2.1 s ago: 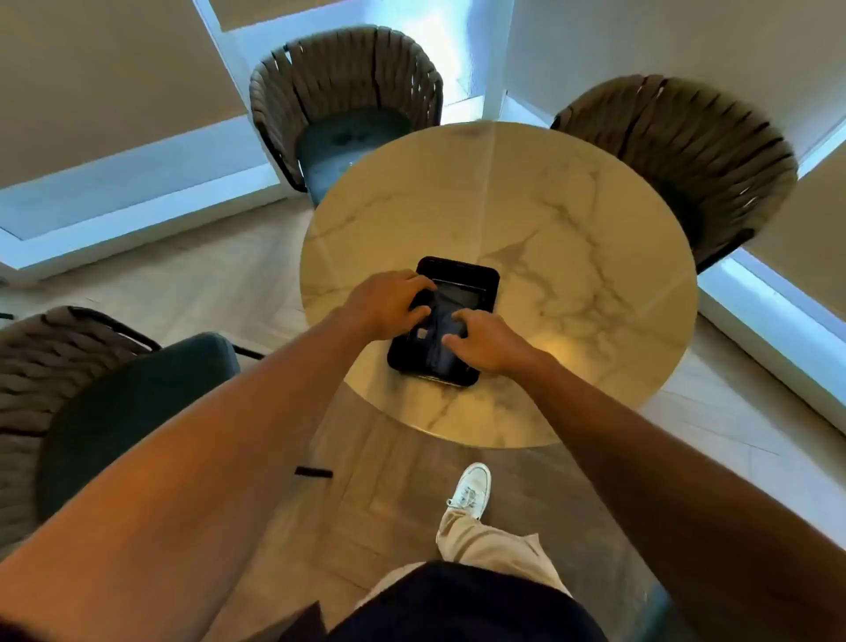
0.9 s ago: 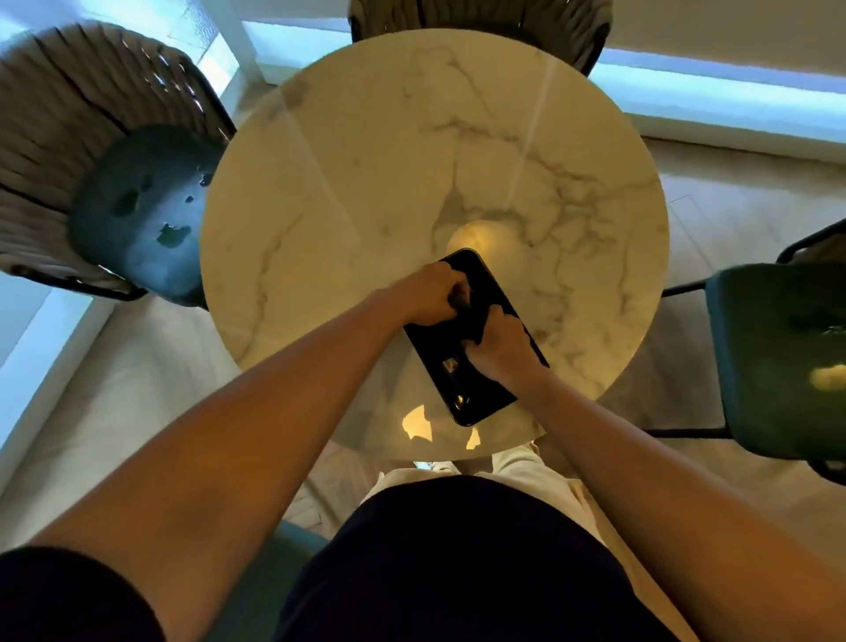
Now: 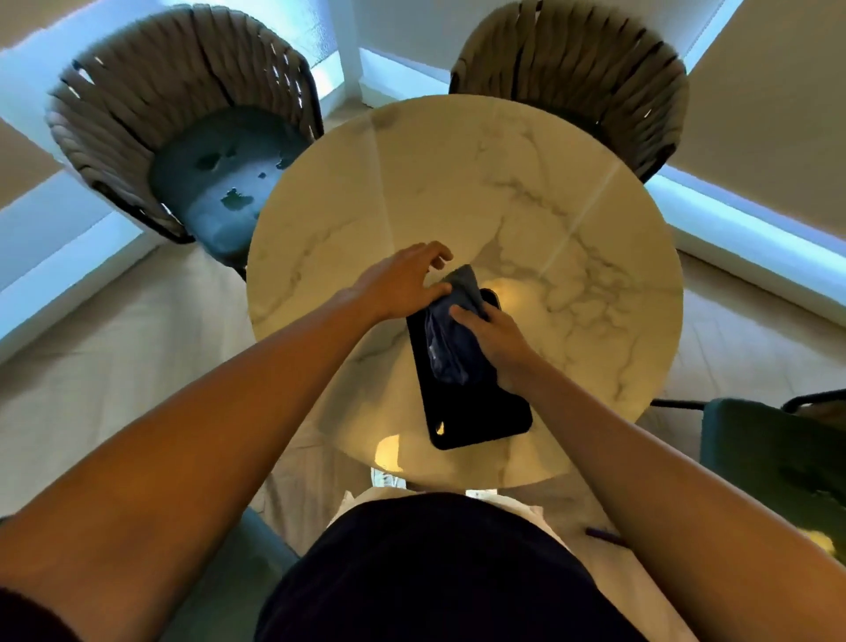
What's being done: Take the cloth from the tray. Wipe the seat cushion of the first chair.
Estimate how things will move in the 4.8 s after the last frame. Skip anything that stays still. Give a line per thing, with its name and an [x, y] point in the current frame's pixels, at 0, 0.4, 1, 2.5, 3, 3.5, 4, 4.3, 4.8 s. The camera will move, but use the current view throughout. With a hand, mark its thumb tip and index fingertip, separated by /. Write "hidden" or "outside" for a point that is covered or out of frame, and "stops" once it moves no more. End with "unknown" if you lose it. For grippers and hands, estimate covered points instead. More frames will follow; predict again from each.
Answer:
blue cloth: [456, 331] [406, 334] [272, 557] outside outside outside outside outside outside
left hand: [449, 286]/[449, 260] [366, 343]/[345, 325] [265, 608]/[246, 602] outside outside outside outside outside outside
right hand: [450, 310]/[449, 307] [391, 332]/[389, 313] [242, 571]/[245, 554] outside outside outside outside outside outside

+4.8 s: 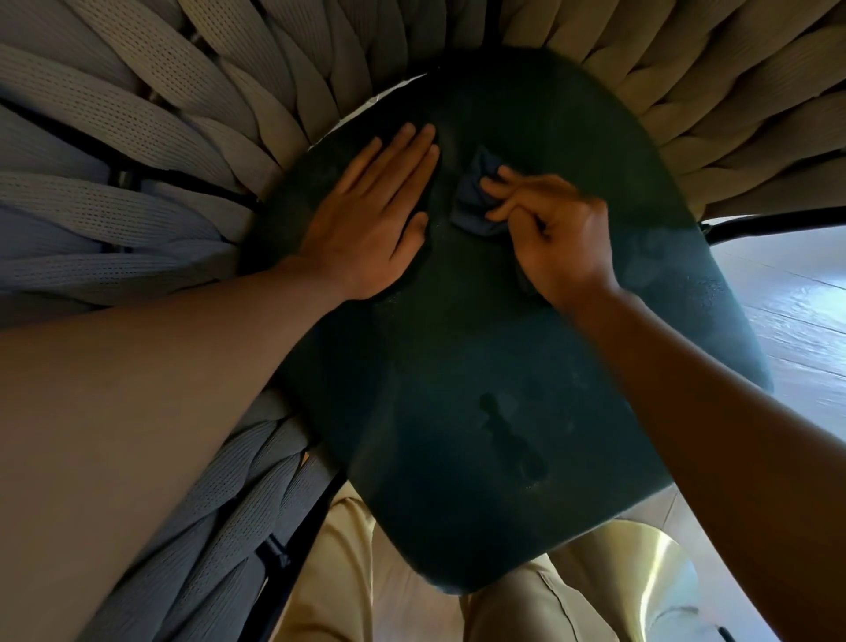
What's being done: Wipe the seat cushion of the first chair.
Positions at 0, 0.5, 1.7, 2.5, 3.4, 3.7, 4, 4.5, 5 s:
blue cloth: [486, 201] [592, 193] [541, 265] [429, 312] [341, 201] [368, 285] [443, 350] [660, 201] [600, 250]
left hand: [422, 206]/[428, 138] [462, 198]/[470, 120] [441, 223]/[425, 150] [359, 326]/[333, 271] [330, 328]/[281, 285] [325, 336]/[282, 285] [354, 342]/[329, 277] [531, 255]/[538, 181] [531, 249]/[543, 180]
right hand: [523, 203]/[498, 214] [636, 165]/[593, 168] [570, 239]/[518, 230] [462, 308]/[428, 295] [382, 216]/[334, 185] [398, 279]/[360, 277] [453, 319]/[413, 344] [697, 213]/[690, 148] [640, 277]/[603, 245]

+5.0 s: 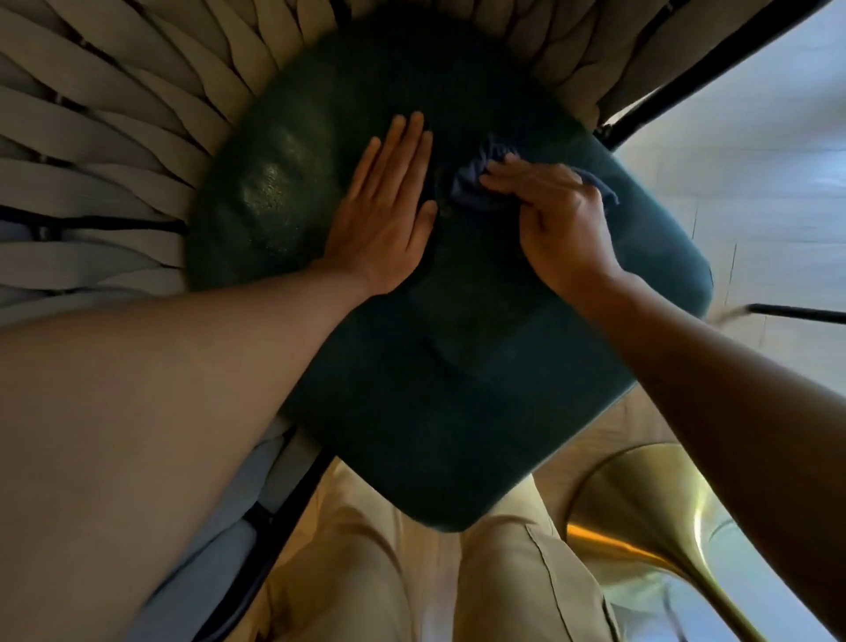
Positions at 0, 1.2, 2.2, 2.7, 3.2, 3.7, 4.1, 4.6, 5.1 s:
blue cloth: [492, 180] [639, 203] [662, 292] [561, 363] [459, 303] [408, 315] [428, 400] [502, 330] [437, 442]
left hand: [427, 197]/[419, 130] [534, 236]/[562, 172] [568, 301]/[601, 237] [536, 320]/[578, 259] [380, 345]/[347, 288] [374, 356]/[344, 303] [369, 364]/[347, 307] [406, 425]/[394, 372] [399, 442]/[395, 384]
right hand: [535, 196]/[495, 175] [621, 250]/[621, 206] [622, 328]/[676, 290] [578, 393]/[560, 365] [496, 310]/[464, 268] [435, 327]/[408, 303] [451, 401]/[423, 387] [504, 375]/[512, 323] [462, 471]/[440, 445]

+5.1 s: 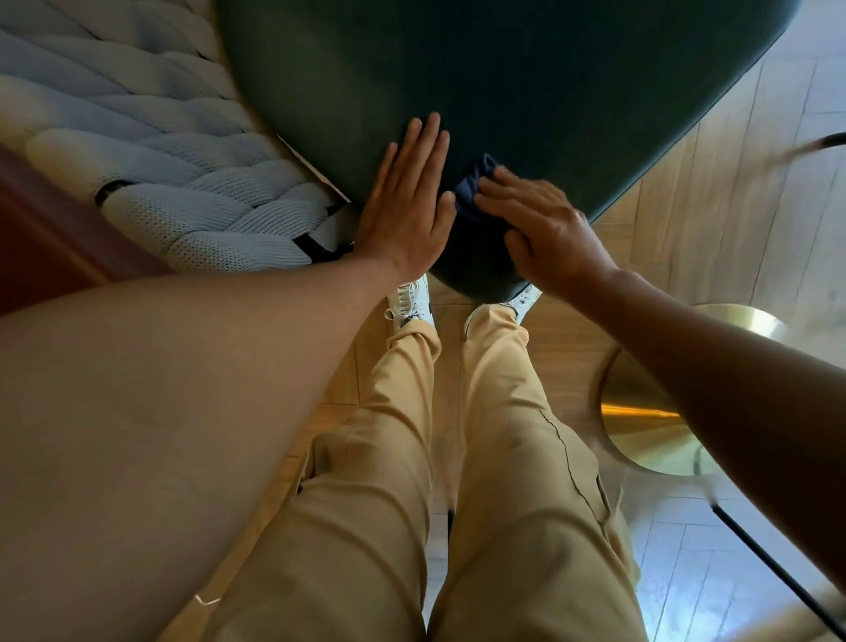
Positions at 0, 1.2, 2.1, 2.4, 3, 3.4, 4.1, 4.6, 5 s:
blue cloth: [484, 192] outside outside outside outside hidden hidden hidden hidden
left hand: [445, 192]/[439, 135] outside outside outside unknown
right hand: [511, 220]/[487, 199] outside outside outside outside unknown

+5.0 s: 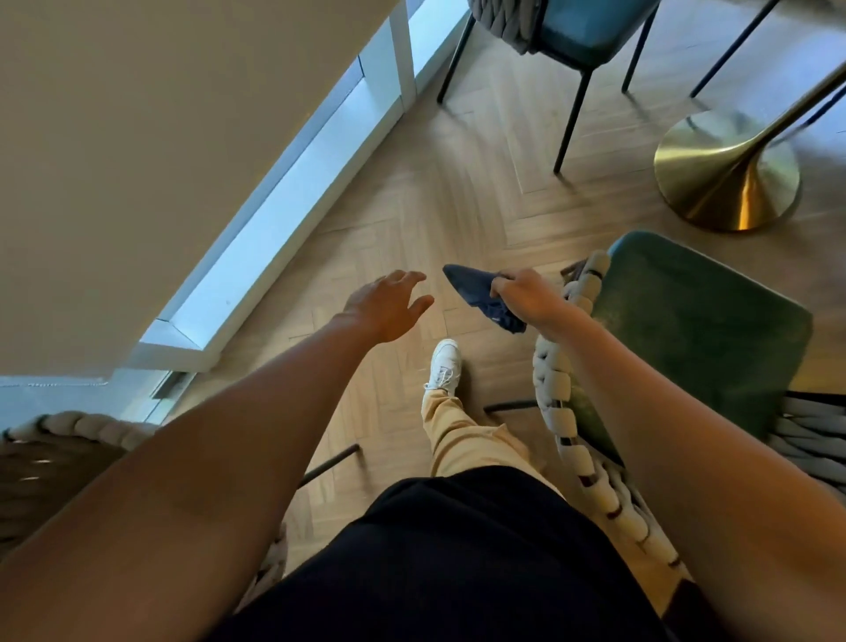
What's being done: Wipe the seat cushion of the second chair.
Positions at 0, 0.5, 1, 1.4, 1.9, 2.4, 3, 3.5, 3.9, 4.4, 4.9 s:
blue cloth: [482, 295] [472, 150] [507, 22] outside outside outside outside outside outside outside outside
left hand: [431, 295]/[421, 271] [416, 152]/[411, 137] [462, 39]/[464, 35] outside outside outside outside outside outside outside outside
right hand: [497, 287]/[487, 296] [488, 145]/[478, 155] [522, 23]/[511, 24] outside outside outside outside outside outside outside outside

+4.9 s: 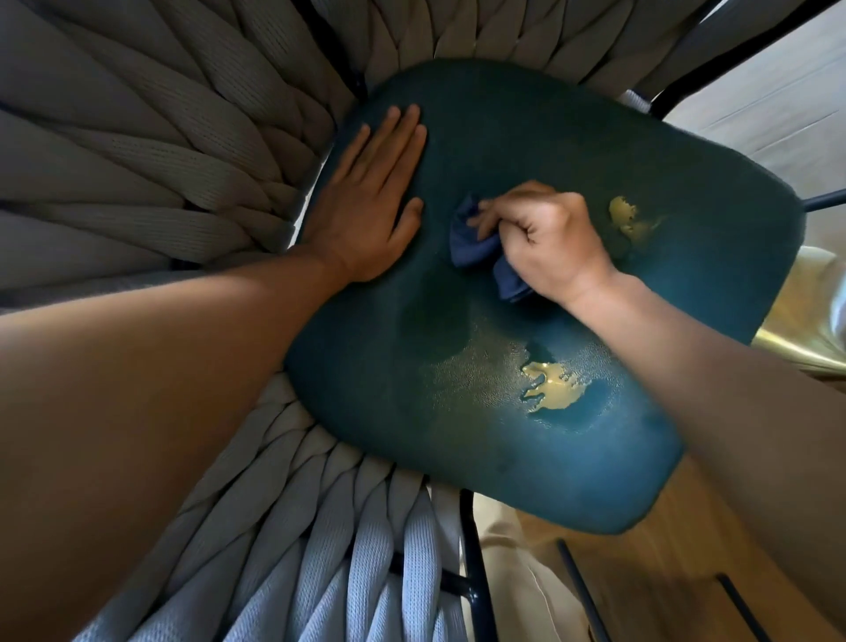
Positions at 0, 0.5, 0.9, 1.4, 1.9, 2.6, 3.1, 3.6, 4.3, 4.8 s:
blue cloth: [485, 248] [489, 203] [451, 262] [436, 307] [399, 320] [502, 405] [660, 184] [590, 228] [760, 230] [654, 291]
left hand: [414, 195]/[412, 122] [369, 316]/[343, 262] [368, 316]/[343, 265] [364, 329]/[328, 280] [356, 347]/[322, 295] [433, 293]/[412, 232] [551, 209]/[545, 140] [532, 206]/[547, 140] [631, 247]/[661, 186] [626, 241]/[657, 192]
right hand: [517, 214]/[487, 225] [477, 231]/[507, 160] [474, 276]/[450, 244] [472, 300]/[431, 280] [435, 331]/[400, 311] [522, 368]/[493, 392] [651, 213]/[690, 148] [614, 231]/[586, 207] [756, 255]/[817, 206] [694, 309]/[662, 280]

